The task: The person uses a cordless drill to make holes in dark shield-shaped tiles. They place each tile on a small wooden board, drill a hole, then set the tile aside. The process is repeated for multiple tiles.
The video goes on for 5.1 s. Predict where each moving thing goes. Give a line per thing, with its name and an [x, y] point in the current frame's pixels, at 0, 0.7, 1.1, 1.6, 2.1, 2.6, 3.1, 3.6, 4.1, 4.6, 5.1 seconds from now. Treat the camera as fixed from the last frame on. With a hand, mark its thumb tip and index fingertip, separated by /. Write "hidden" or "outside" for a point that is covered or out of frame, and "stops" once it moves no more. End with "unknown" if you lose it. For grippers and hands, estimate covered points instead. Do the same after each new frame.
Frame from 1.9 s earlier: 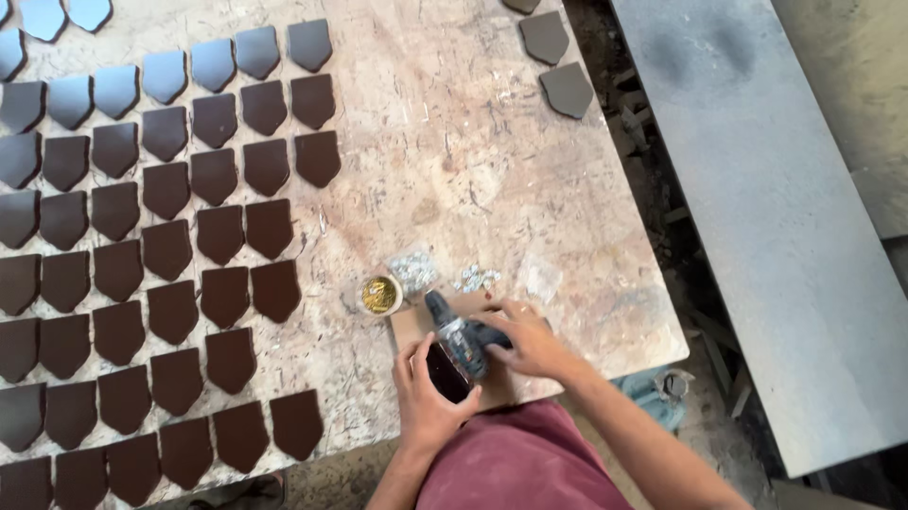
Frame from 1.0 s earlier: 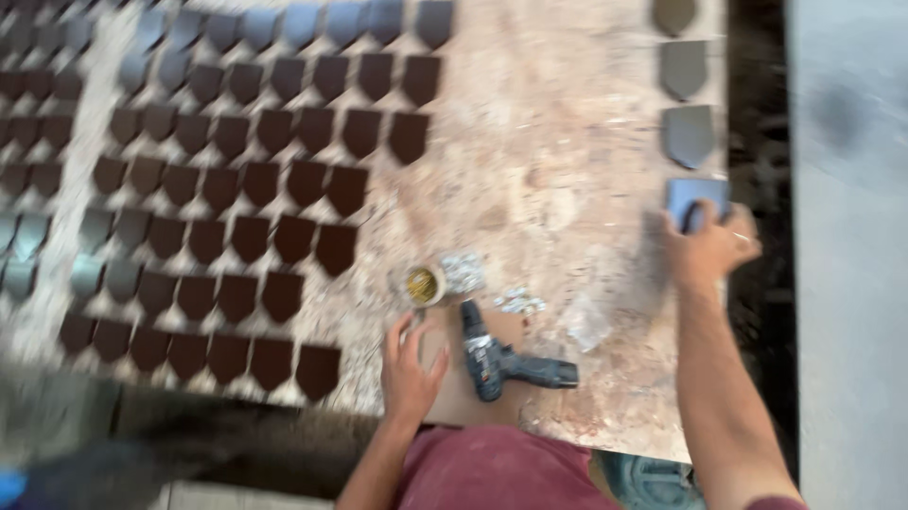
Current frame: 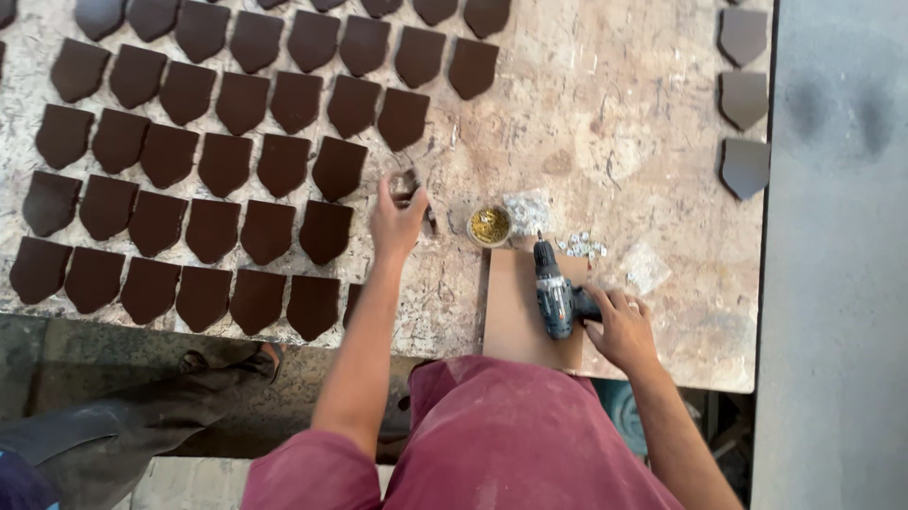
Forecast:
blue cordless drill: [558, 299] [686, 340] [693, 353] [673, 363] [655, 382] [658, 386] [694, 368] [699, 364] [679, 431] [677, 447] [652, 417]
dark shield-shaped tile: [406, 190] [544, 314] [550, 311] [550, 311] [550, 311] [550, 311] [550, 311] [550, 311] [550, 311] [550, 311] [550, 299]
small brass screw: hidden hidden hidden hidden [584, 308] [590, 317] [631, 291] [637, 289] [616, 352] [603, 362] [577, 350]
left hand: [425, 194]/[403, 179] [538, 310]/[508, 295] [501, 230]/[501, 222] [520, 219]/[518, 220] [574, 300]/[575, 297] [597, 314]/[593, 306] [575, 245]/[587, 246] [557, 232]/[556, 227] [555, 334]/[551, 330] [545, 341]/[545, 333] [544, 342]/[544, 333]
right hand: [586, 327]/[587, 284] [655, 366]/[669, 346] [664, 372]/[667, 363] [645, 378]/[649, 365] [632, 401]/[632, 388] [644, 404]/[647, 390] [678, 380]/[679, 369] [688, 373]/[690, 362] [660, 449]/[662, 437] [644, 461]/[645, 448] [628, 434]/[636, 420]

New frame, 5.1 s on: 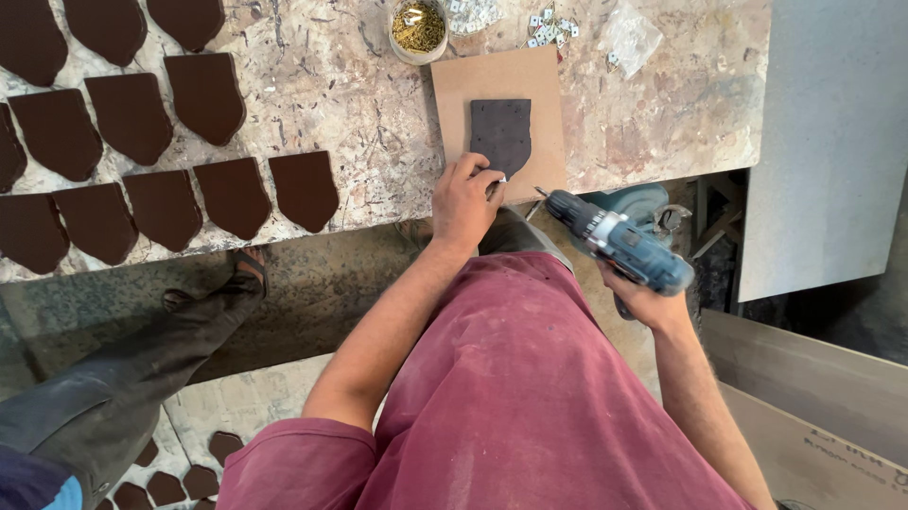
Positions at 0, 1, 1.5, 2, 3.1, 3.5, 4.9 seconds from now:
blue cordless drill: [624, 246] [578, 212] [560, 198] [567, 187] [501, 153] [501, 153] [497, 138]
dark shield-shaped tile: [501, 135] [504, 134] [508, 132] [507, 134] [584, 118] outside outside
small brass screw: [539, 190] [500, 181] hidden hidden hidden hidden hidden
left hand: [500, 188]/[498, 177] [492, 183]/[497, 167] [493, 176]/[497, 170] [490, 186]/[495, 174] [637, 153]/[606, 52] [660, 77]/outside outside
right hand: [600, 267]/[607, 253] [572, 239]/[587, 223] [563, 205]/[571, 199] [586, 193]/[573, 182] [635, 122]/[615, 86] outside [548, 103]/[525, 47]

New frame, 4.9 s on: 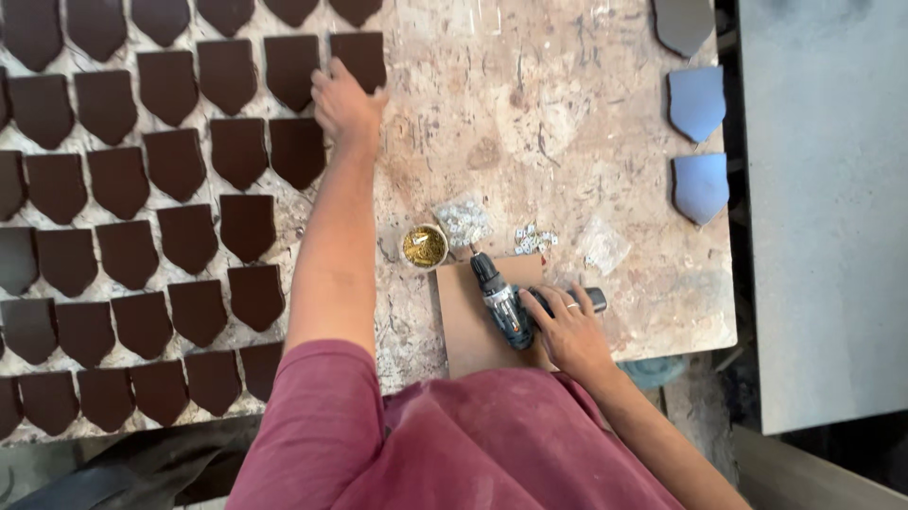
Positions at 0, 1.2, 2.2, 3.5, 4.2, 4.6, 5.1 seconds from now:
blue cordless drill: [508, 309] [639, 332] [612, 366] [573, 399] [620, 386] [626, 368] [625, 391]
dark shield-shaped tile: [357, 61] [477, 339] stops
small brass screw: hidden hidden hidden [477, 372] [578, 326] [586, 320] [575, 342]
left hand: [387, 92]/[330, 67] [472, 324]/[458, 312] [421, 267]/[425, 262] [468, 367]/[468, 362] [531, 260]/[531, 254] [523, 256]/[508, 255] [488, 356]/[487, 350]
right hand: [546, 327]/[524, 290] [612, 362]/[615, 352] [577, 415]/[580, 407] [543, 451]/[548, 433] [609, 419]/[617, 405] [627, 408]/[634, 397] [608, 437]/[618, 426]

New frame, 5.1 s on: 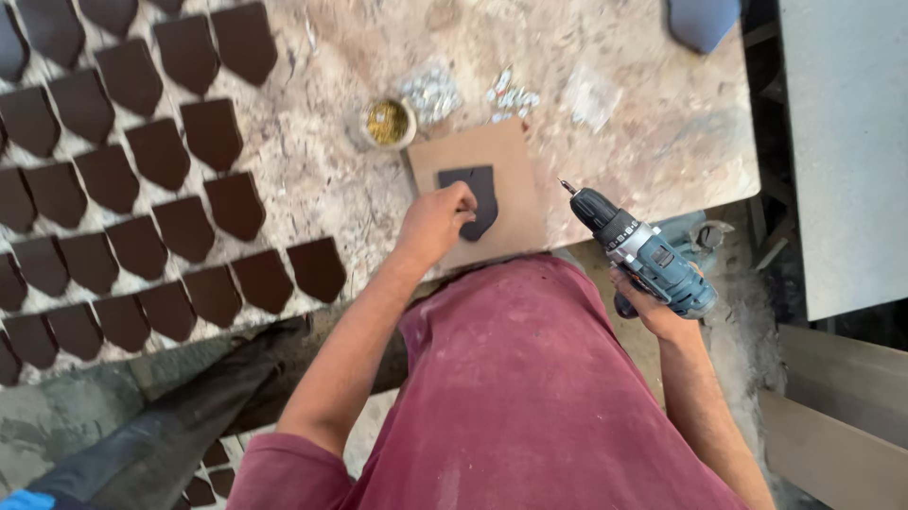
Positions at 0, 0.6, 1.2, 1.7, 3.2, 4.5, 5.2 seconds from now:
blue cordless drill: [647, 259] [601, 296] [547, 270] [534, 262] [510, 195] [493, 212] [454, 200]
dark shield-shaped tile: [472, 198] [472, 198] [467, 194] [467, 196] [470, 207] [693, 115] [695, 95]
small brass screw: [563, 183] [522, 228] [477, 234] [468, 236] hidden hidden hidden
small silver metal hanger: [472, 213] [464, 226] [467, 230] [465, 233] hidden hidden hidden
left hand: [473, 214]/[470, 207] [461, 233]/[463, 226] [468, 241]/[465, 229] [468, 241]/[464, 230] [486, 236]/[439, 181] [407, 191]/[387, 177] [268, 46]/[202, 43]
right hand: [613, 276]/[623, 263] [572, 313]/[580, 300] [534, 292]/[548, 273] [529, 285]/[544, 272] [542, 230]/[529, 183] [667, 135]/[726, 95] [494, 235]/[494, 192]

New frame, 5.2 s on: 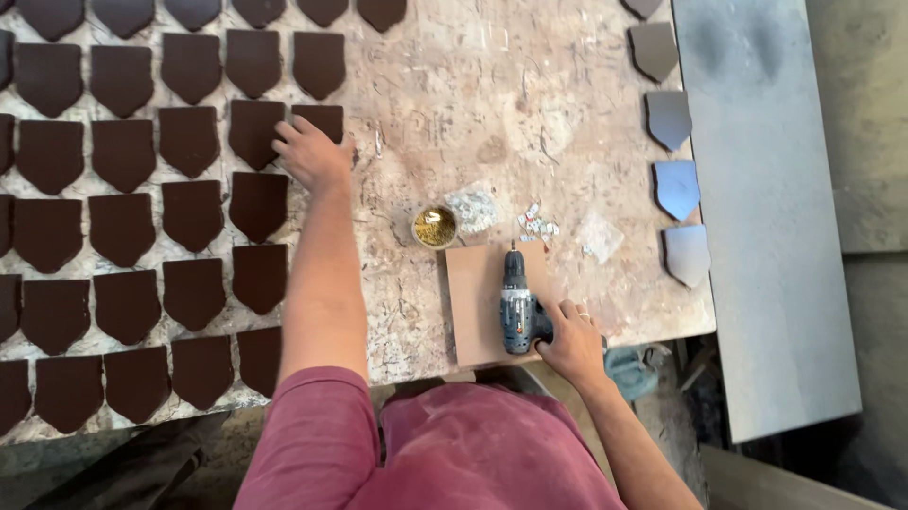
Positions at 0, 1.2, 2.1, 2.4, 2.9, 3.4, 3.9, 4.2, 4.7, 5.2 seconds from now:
blue cordless drill: [519, 309] [631, 319] [643, 345] [632, 353] [619, 353] [629, 341] [678, 328] [720, 316] [725, 322] [683, 348]
dark shield-shaped tile: [319, 126] [511, 305] stops
small brass screw: hidden hidden hidden hidden [554, 293] [573, 283] [596, 270] [637, 254] [637, 263] [599, 288]
left hand: [352, 139]/[290, 124] [451, 222]/[448, 214] [435, 227]/[439, 211] [460, 226]/[456, 221] [545, 282]/[545, 286] [567, 275]/[558, 278] [580, 208]/[567, 208] [554, 203]/[551, 194] [545, 223]/[543, 218] [517, 297]/[509, 298]
right hand: [541, 342]/[546, 304] [610, 345]/[612, 328] [613, 365]/[620, 349] [604, 378]/[607, 357] [588, 370]/[584, 356] [597, 362]/[592, 349] [634, 341]/[632, 331] [674, 329]/[673, 321] [678, 335]/[680, 324] [642, 363]/[644, 350]

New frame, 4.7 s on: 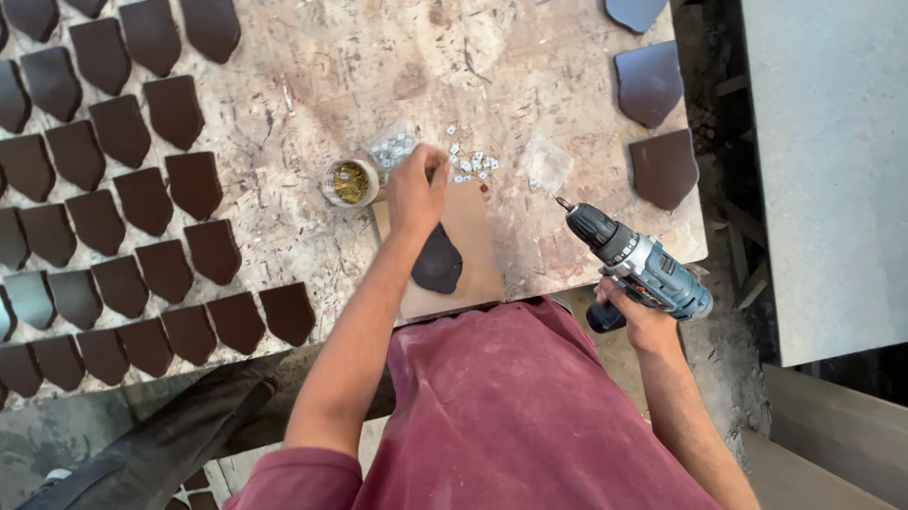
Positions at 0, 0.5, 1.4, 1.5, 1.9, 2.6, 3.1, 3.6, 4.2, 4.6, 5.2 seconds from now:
blue cordless drill: [644, 268] [625, 282] [611, 284] [593, 286] [566, 281] [554, 271] [538, 268] [575, 283] [479, 240] [469, 229] [469, 229]
dark shield-shaped tile: [437, 261] [437, 261] [417, 235] [419, 239] [421, 240] [425, 241] [432, 237] [429, 236] [425, 284] [561, 293] [742, 201]
small brass screw: [560, 201] [508, 234] [473, 259] [460, 268] [442, 275] [436, 277] hidden hidden hidden hidden hidden
small silver metal hanger: hidden [433, 248] [432, 271] [435, 271] [434, 274] [435, 276] [438, 273] [440, 270] [440, 312] hidden hidden
left hand: [446, 165]/[441, 159] [428, 249]/[420, 250] [435, 276]/[429, 273] [435, 277]/[429, 274] [437, 280]/[429, 275] [439, 281]/[427, 266] [443, 282]/[428, 258] [448, 283]/[427, 254] [432, 319]/[426, 265] [570, 328]/[594, 296] [608, 267]/[601, 201]
right hand: [606, 283]/[611, 270] [552, 317]/[557, 302] [537, 325]/[547, 307] [525, 327]/[532, 307] [508, 319]/[519, 300] [497, 313]/[515, 297] [483, 301]/[479, 283] [538, 302]/[514, 283] [507, 281]/[477, 243] [562, 316]/[551, 262] [714, 237]/[762, 212]

